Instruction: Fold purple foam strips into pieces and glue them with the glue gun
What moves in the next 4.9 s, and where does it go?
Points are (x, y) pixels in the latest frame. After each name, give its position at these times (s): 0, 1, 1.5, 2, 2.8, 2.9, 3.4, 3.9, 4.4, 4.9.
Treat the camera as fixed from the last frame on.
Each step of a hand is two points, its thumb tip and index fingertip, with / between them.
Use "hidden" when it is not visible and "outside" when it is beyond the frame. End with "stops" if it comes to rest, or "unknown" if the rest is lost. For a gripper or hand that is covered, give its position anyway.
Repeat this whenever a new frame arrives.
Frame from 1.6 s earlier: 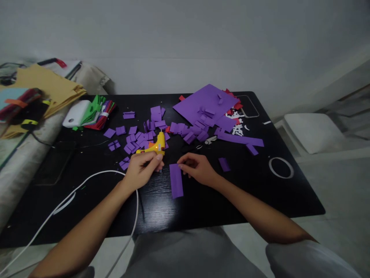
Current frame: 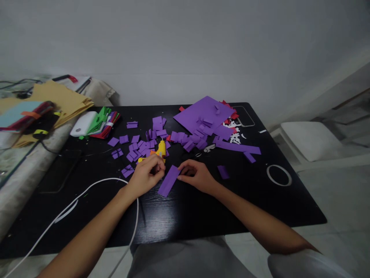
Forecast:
folded purple foam strip: (169, 181) (169, 180) (176, 173) (176, 167) (176, 172) (177, 172) (174, 170) (173, 165) stops
left hand: (162, 168)/(163, 171) (165, 167)/(165, 169) (170, 169)/(168, 167) (175, 174)/(174, 167) (175, 172)/(174, 171) (174, 172)/(173, 169) (170, 166)/(170, 165) (164, 160)/(162, 161) stops
right hand: (177, 178)/(178, 171) (177, 177)/(180, 170) (179, 171)/(186, 163) (177, 176)/(181, 169) (179, 174)/(179, 165) (179, 174)/(179, 161) (179, 171)/(179, 167) (183, 166)/(184, 162) stops

